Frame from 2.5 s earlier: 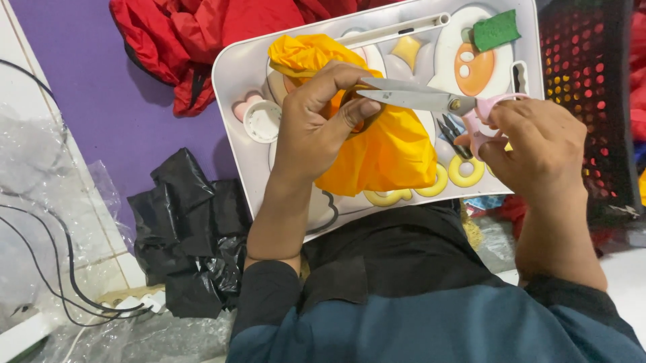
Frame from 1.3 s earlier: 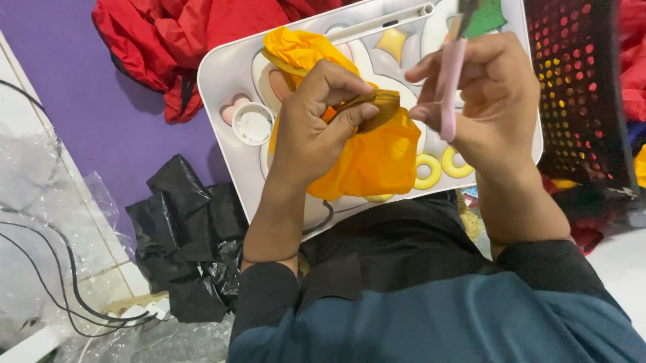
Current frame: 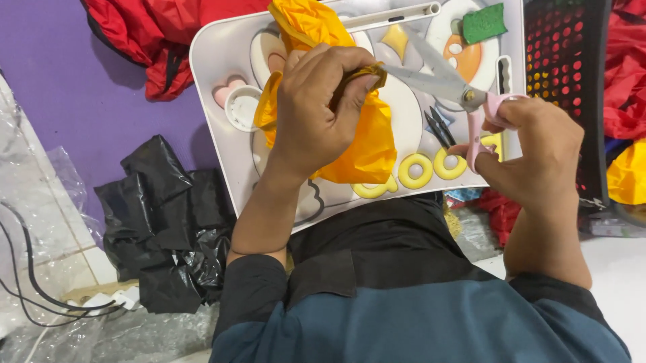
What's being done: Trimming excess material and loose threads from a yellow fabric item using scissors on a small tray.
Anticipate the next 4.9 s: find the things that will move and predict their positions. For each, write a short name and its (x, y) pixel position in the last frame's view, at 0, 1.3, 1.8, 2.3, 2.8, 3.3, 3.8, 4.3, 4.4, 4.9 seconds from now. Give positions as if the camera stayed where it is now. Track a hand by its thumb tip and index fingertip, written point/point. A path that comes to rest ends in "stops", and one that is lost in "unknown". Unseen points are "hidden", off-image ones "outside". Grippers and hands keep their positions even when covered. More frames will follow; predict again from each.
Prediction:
yellow fabric cover with elastic trim: (351, 136) (357, 131) (358, 127) (384, 104) (388, 113) (390, 114) (392, 96) (386, 107) (385, 112) (380, 116)
pink-handled scissors: hidden hidden hidden outside (611, 81) (642, 78) outside (540, 97) (537, 95) (558, 84)
left hand: (376, 79)/(375, 69) (382, 91)/(381, 86) (377, 83)/(381, 69) (368, 75)/(359, 36) (374, 79)/(369, 50) (375, 84)/(372, 55) (365, 81)/(361, 53) (366, 93)/(358, 65) (366, 95)/(359, 68) (364, 105)/(372, 78)
right hand: (480, 140)/(502, 112) (476, 140)/(486, 122) (452, 155)/(493, 113) (429, 154)/(479, 111) (451, 141)/(464, 116) (452, 124)/(474, 114) (496, 115)/(525, 104) (500, 142)/(508, 138) (501, 136)/(510, 138) (506, 127)/(512, 122)

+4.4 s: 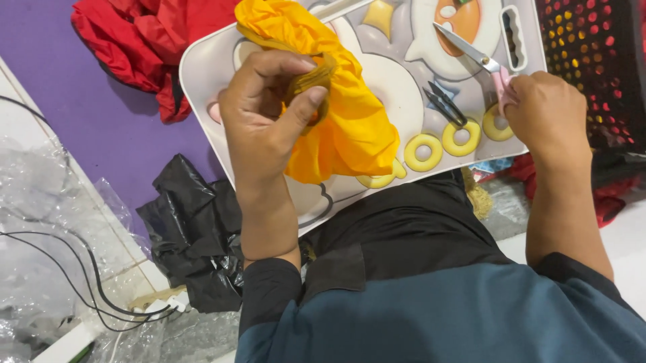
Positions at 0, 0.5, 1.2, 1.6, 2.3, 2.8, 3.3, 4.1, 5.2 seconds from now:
yellow fabric cover with elastic trim: (341, 109) (336, 115) (358, 138) (360, 142) (365, 152) (344, 147) (348, 140) (376, 144) (373, 145)
pink-handled scissors: (491, 66) (460, 30) stops
left hand: (320, 95)/(303, 70) (318, 107)/(317, 79) (330, 121)/(318, 151) (320, 113)/(308, 155) (363, 113)/(359, 107) (275, 101)/(290, 116) (271, 97)/(283, 117) (375, 111)/(370, 88) (330, 116)/(323, 107)
right hand: (508, 94)/(519, 95) (508, 86)/(514, 79) (388, 86)/(413, 107) (408, 77)/(423, 100) (378, 113)/(392, 107) (422, 90)/(427, 95) (428, 89)/(432, 91) (391, 100)/(393, 96) (424, 83)/(420, 79)

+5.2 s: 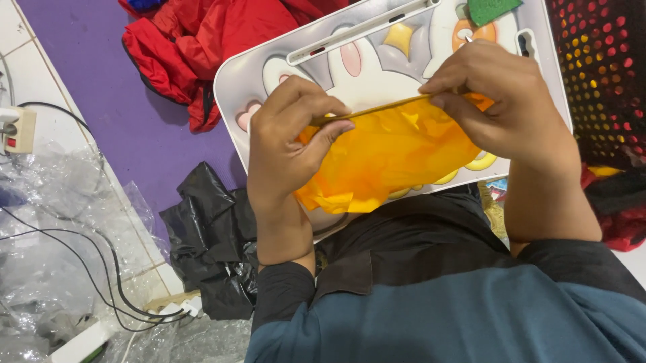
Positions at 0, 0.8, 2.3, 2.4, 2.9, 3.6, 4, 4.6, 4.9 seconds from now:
yellow fabric cover with elastic trim: (389, 151) (369, 131) (374, 139) (372, 139) (370, 134) (357, 130) (364, 129) (371, 122) (375, 125)
left hand: (349, 123)/(342, 114) (309, 108)/(305, 101) (297, 117)/(301, 115) (295, 115)/(299, 117) (372, 116)/(379, 85) (342, 126)/(330, 111) (330, 127)/(324, 111) (320, 107)/(316, 123) (335, 131)/(324, 128)
right hand: (439, 96)/(434, 92) (447, 82)/(459, 88) (456, 94)/(457, 103) (458, 96)/(457, 104) (420, 117)/(408, 117) (417, 118)/(414, 96) (428, 105)/(431, 90) (460, 95)/(465, 111) (453, 94)/(465, 106)

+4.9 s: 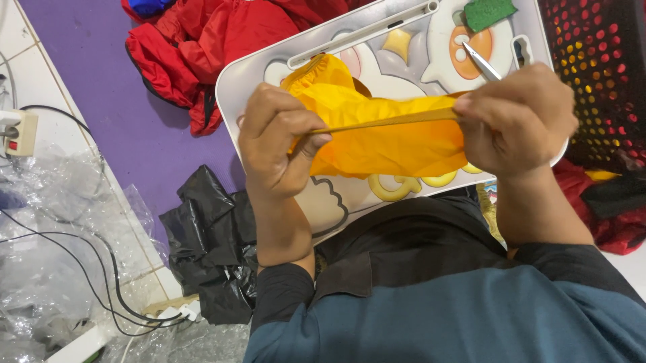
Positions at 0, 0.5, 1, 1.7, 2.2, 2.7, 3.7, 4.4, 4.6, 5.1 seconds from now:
yellow fabric cover with elastic trim: (376, 126) (384, 139) (377, 131) (385, 133) (381, 143) (386, 142) (372, 133) (390, 146) (390, 146) (379, 149)
left hand: (336, 131)/(325, 129) (384, 124)/(386, 103) (311, 98)/(308, 113) (361, 105)/(348, 64) (335, 117)/(334, 115) (312, 129)/(304, 128) (295, 128)/(284, 124) (375, 128)/(376, 92) (351, 124)/(355, 116) (284, 127)/(288, 125)
right hand: (452, 96)/(463, 108) (407, 117)/(410, 115) (452, 94)/(452, 90) (431, 113)/(418, 99) (420, 119)/(417, 117) (444, 102)/(451, 101) (440, 109)/(451, 109) (389, 120)/(393, 120) (410, 119)/(416, 129) (439, 111)/(450, 118)

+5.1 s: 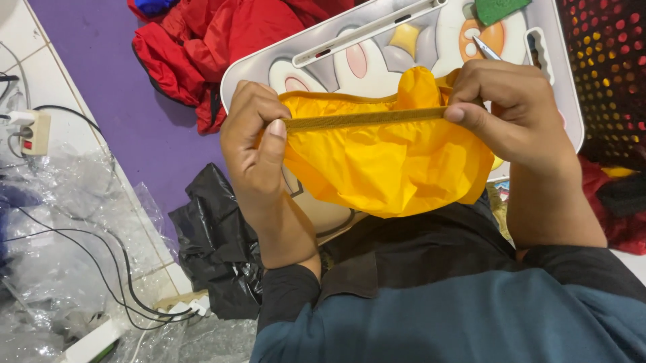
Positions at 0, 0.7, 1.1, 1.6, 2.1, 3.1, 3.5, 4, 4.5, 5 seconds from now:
yellow fabric cover with elastic trim: (384, 151) (382, 148) (381, 146) (374, 151) (369, 139) (376, 114) (371, 121) (366, 128) (370, 137) (372, 143)
left hand: (286, 130)/(291, 128) (279, 120)/(281, 116) (300, 103)/(305, 92) (377, 124)/(374, 109) (350, 133)/(345, 121) (387, 118)/(390, 98) (387, 125)/(386, 97) (379, 123)/(375, 93) (378, 130)/(382, 97) (364, 140)/(363, 101)
right hand: (446, 112)/(458, 119) (457, 103)/(456, 113) (446, 113)/(427, 112) (402, 119)/(403, 102) (399, 124)/(398, 94) (395, 102)/(426, 110) (397, 113)/(409, 115) (402, 114)/(411, 120) (419, 106)/(430, 107) (416, 111)/(404, 113)

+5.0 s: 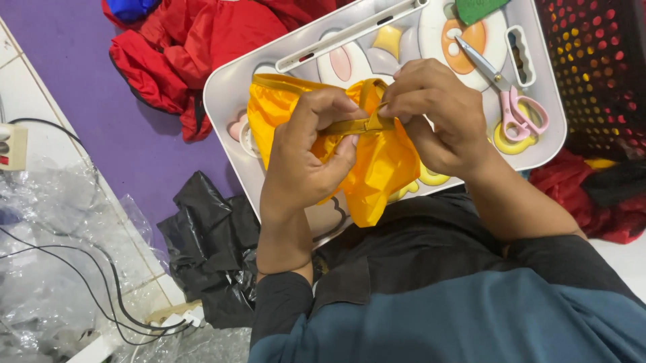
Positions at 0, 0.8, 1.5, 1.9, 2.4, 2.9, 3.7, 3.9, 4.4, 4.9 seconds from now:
yellow fabric cover with elastic trim: (358, 146) (356, 138) (363, 109) (363, 107) (385, 111) (361, 115) (346, 116) (349, 115) (348, 108) (343, 111)
black thread snips: hidden hidden hidden hidden hidden (458, 112) (407, 123) (390, 120) (383, 119) (396, 113)
left hand: (350, 143)/(346, 105) (364, 130)/(362, 111) (351, 117)/(353, 139) (359, 128)/(359, 126) (363, 109)/(360, 96) (338, 119)/(327, 97) (351, 119)/(338, 124) (350, 115)/(343, 132) (352, 109)/(353, 127) (356, 109)/(353, 120)
right hand: (401, 113)/(388, 115) (384, 136)/(393, 132) (402, 104)/(416, 121) (392, 106)/(402, 108) (457, 77)/(463, 67) (457, 128)/(468, 105) (407, 134)/(418, 106) (390, 131)/(403, 107) (383, 129)/(393, 105) (397, 128)/(407, 102)

